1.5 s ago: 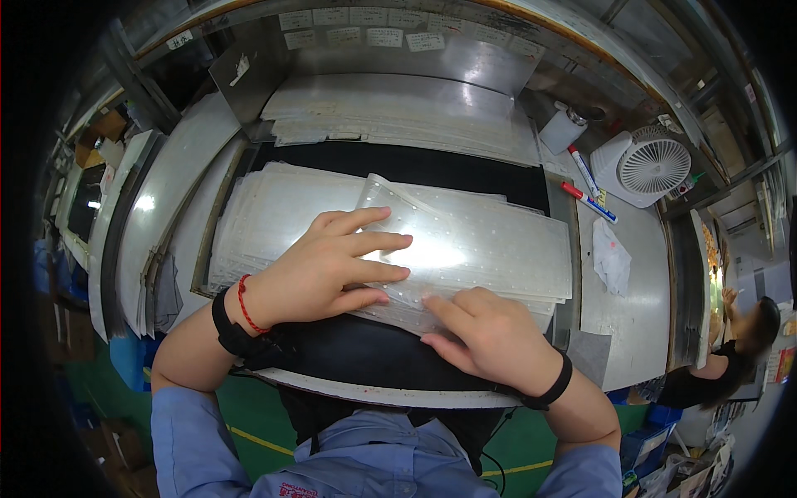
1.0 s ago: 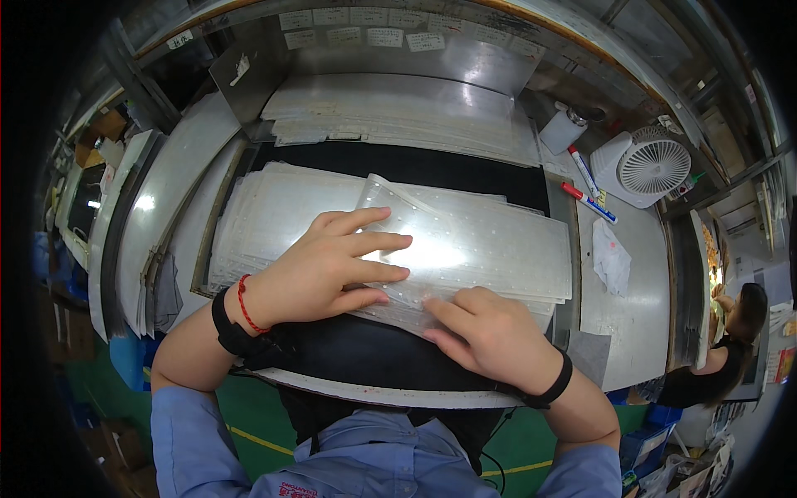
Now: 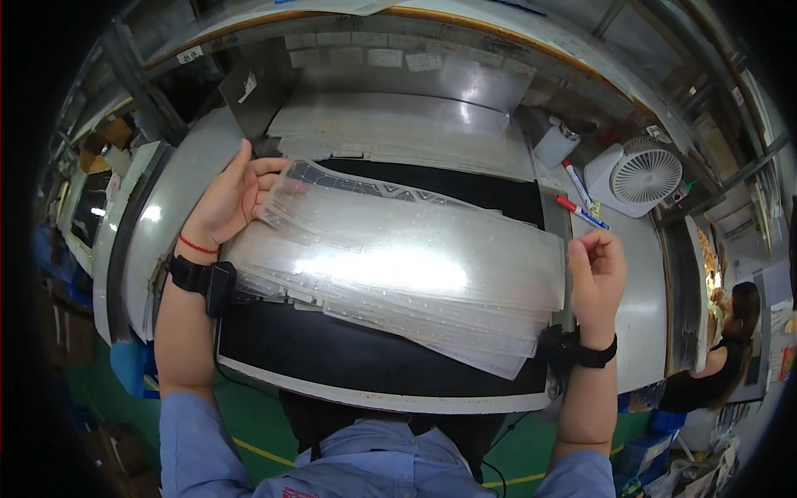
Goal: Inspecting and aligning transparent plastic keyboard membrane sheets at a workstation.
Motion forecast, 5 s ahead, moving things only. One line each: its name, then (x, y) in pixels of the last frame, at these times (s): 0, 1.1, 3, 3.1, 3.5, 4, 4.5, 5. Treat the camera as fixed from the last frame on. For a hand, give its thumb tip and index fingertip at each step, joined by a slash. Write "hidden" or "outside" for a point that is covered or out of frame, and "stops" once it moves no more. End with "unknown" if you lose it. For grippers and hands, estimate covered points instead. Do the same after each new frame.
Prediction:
transparent keyboard membrane sheet: (411, 232) (400, 132) hidden hidden hidden hidden hidden hidden
transparent keyboard membrane sheet: hidden (402, 240) (413, 212) (413, 212) (417, 226) stops
left hand: (259, 146)/(297, 162) (256, 150)/(272, 142) (276, 175)/(285, 166) stops
right hand: (572, 246)/(571, 241) (551, 238)/(549, 230) (568, 236)/(571, 223) (563, 240)/(567, 226) (493, 304)/(498, 276) (492, 314)/(496, 292) stops

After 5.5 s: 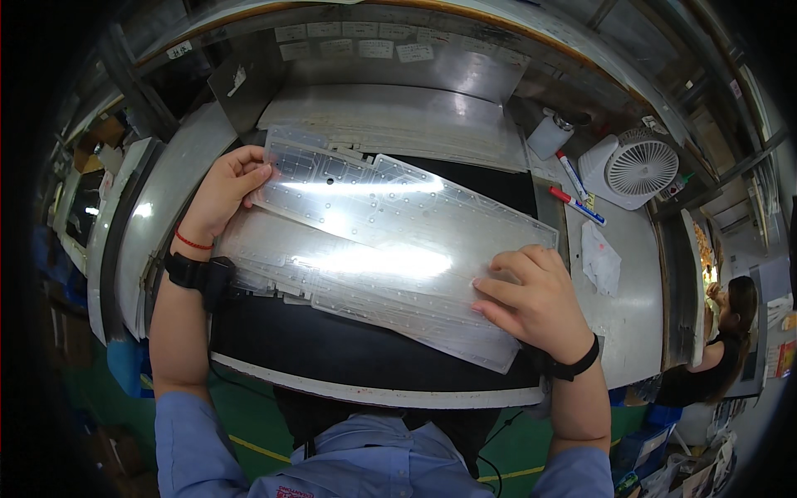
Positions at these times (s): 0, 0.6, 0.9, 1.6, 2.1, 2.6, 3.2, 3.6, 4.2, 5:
transparent keyboard membrane sheet: (406, 214) (407, 214) (407, 215) (406, 215) (406, 216) (407, 214) (405, 215) (405, 213) (405, 189) (408, 187)
left hand: (268, 166)/(276, 161) (268, 167)/(275, 161) (267, 168)/(274, 161) (267, 167)/(275, 161) (265, 167)/(272, 163) (266, 165)/(273, 162) (264, 166)/(272, 161) (266, 165)/(273, 160) (253, 155)/(261, 153) (257, 158)/(265, 155)
right hand: (483, 309)/(489, 290) (482, 308)/(489, 287) (482, 309)/(488, 288) (480, 305)/(480, 265) (482, 308)/(481, 280) (490, 299)/(489, 271) (502, 280)/(506, 263) (508, 370)/(518, 364) (549, 220)/(575, 195) (536, 225)/(558, 195)

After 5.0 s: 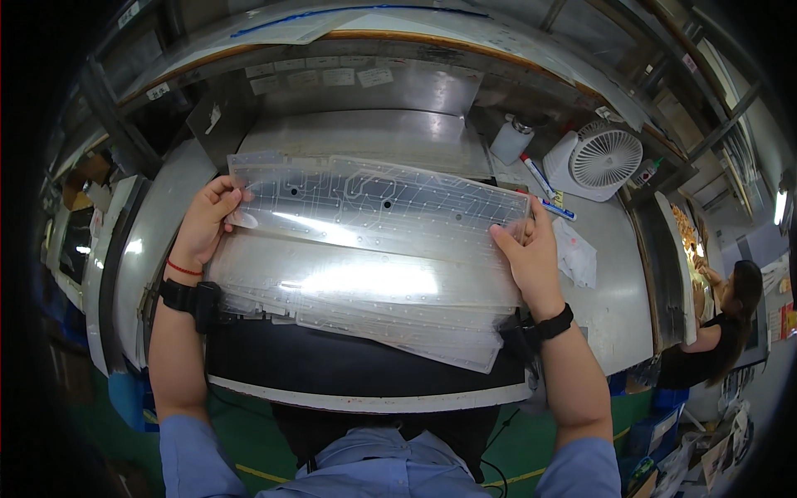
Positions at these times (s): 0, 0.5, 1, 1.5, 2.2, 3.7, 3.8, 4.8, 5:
transparent keyboard membrane sheet: (377, 205) (378, 204) (378, 204) (377, 202) (379, 200) (343, 202) (341, 202) (346, 152) (354, 150)
left hand: (237, 191)/(244, 187) (238, 192)/(244, 188) (239, 192)/(245, 188) (238, 192)/(244, 186) (238, 191)/(244, 187) (216, 183)/(232, 174) (215, 184)/(231, 175) (215, 173)/(229, 156) (217, 170)/(229, 157)
right hand: (503, 227)/(523, 196) (513, 220)/(525, 195) (521, 217)/(531, 198) (530, 217)/(537, 198) (530, 213)/(526, 205) (531, 217)/(528, 205) (530, 217)/(528, 205) (506, 234)/(507, 225) (507, 236)/(508, 228)

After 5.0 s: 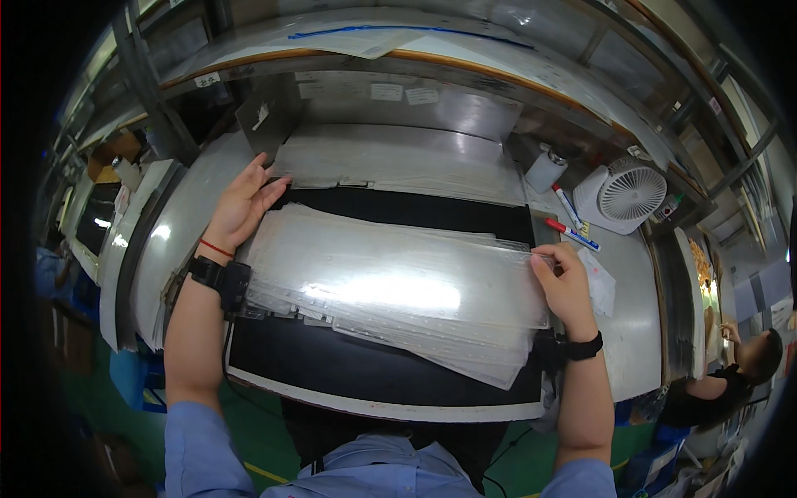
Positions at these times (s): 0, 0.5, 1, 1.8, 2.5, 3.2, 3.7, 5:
transparent keyboard membrane sheet: (398, 263) (400, 264) (401, 264) (410, 248) (415, 244) (410, 252) (416, 255) (418, 237)
left hand: (259, 167)/(271, 156) (271, 181)/(277, 176) (270, 181)/(277, 169) (268, 175)/(289, 179) (289, 198)/(296, 198) (311, 245)/(323, 223) (345, 288)/(358, 270) (276, 182)/(281, 183)
right hand: (536, 261)/(537, 254) (540, 256)/(541, 252) (541, 255)/(542, 252) (558, 247)/(556, 244) (559, 243)/(554, 239) (543, 247)/(537, 237) (544, 246)/(537, 238) (555, 244)/(552, 231)

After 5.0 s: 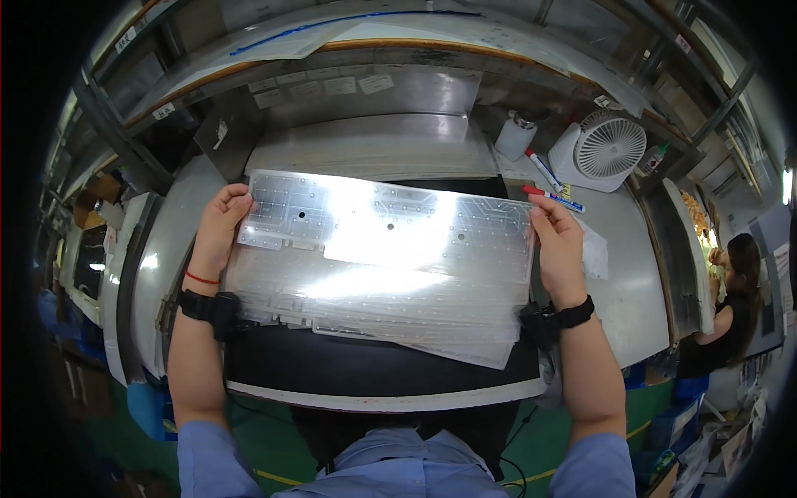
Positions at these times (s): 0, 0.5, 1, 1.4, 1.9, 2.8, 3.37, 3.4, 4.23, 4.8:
transparent keyboard membrane sheet: (389, 225) (390, 224) (367, 238) (364, 241) (364, 239) stops
left hand: (245, 195)/(250, 195) (244, 194)/(257, 192) (229, 196)/(234, 192) (231, 193)/(239, 185) (231, 193)/(239, 185) (233, 193)/(240, 185) (232, 193)/(239, 185) (232, 193)/(239, 185) (235, 197)/(243, 182) (237, 199)/(243, 183)
right hand: (533, 211)/(529, 198) (540, 209)/(536, 198) (506, 276)/(503, 277) (485, 299)/(483, 295) (482, 301)/(483, 299) (484, 301)/(486, 299) (487, 302)/(482, 296) (486, 302)/(482, 296) (492, 275)/(495, 262) (486, 283)/(485, 256)

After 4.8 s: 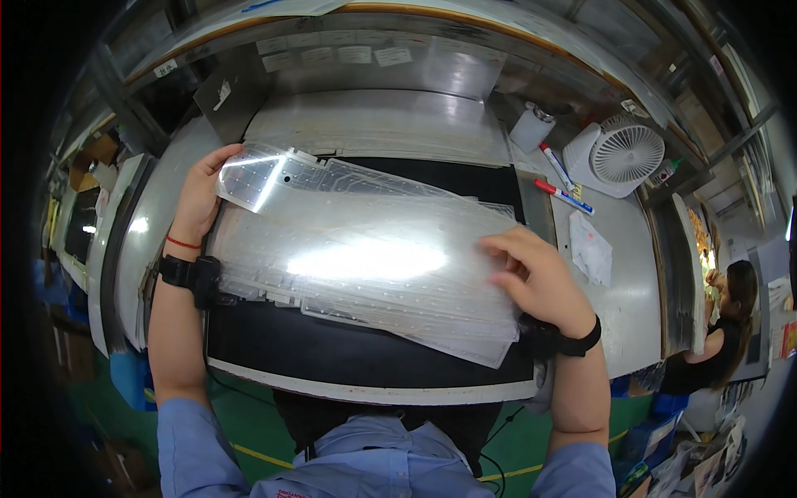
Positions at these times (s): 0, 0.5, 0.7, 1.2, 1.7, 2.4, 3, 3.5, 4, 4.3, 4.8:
transparent keyboard membrane sheet: (369, 213) (368, 214) (366, 191) (359, 157) (364, 125) hidden hidden hidden hidden hidden hidden
transparent keyboard membrane sheet: hidden hidden hidden (367, 238) (375, 231) (378, 208) (397, 241) (395, 249) stops
left hand: (234, 164)/(242, 148) (229, 153)/(239, 154) (230, 147)/(243, 149) (243, 158)/(255, 155) (232, 145)/(243, 138) (246, 168)/(272, 166) (354, 308)/(375, 281) (357, 320)/(380, 298) (360, 317)/(379, 293) unknown
right hand: (490, 276)/(493, 249) (511, 248)/(511, 209) (535, 224)/(537, 204) (516, 237)/(517, 224) (541, 219)/(538, 215) (543, 214)/(540, 210) (472, 292)/(467, 271) (427, 341)/(419, 302) stops

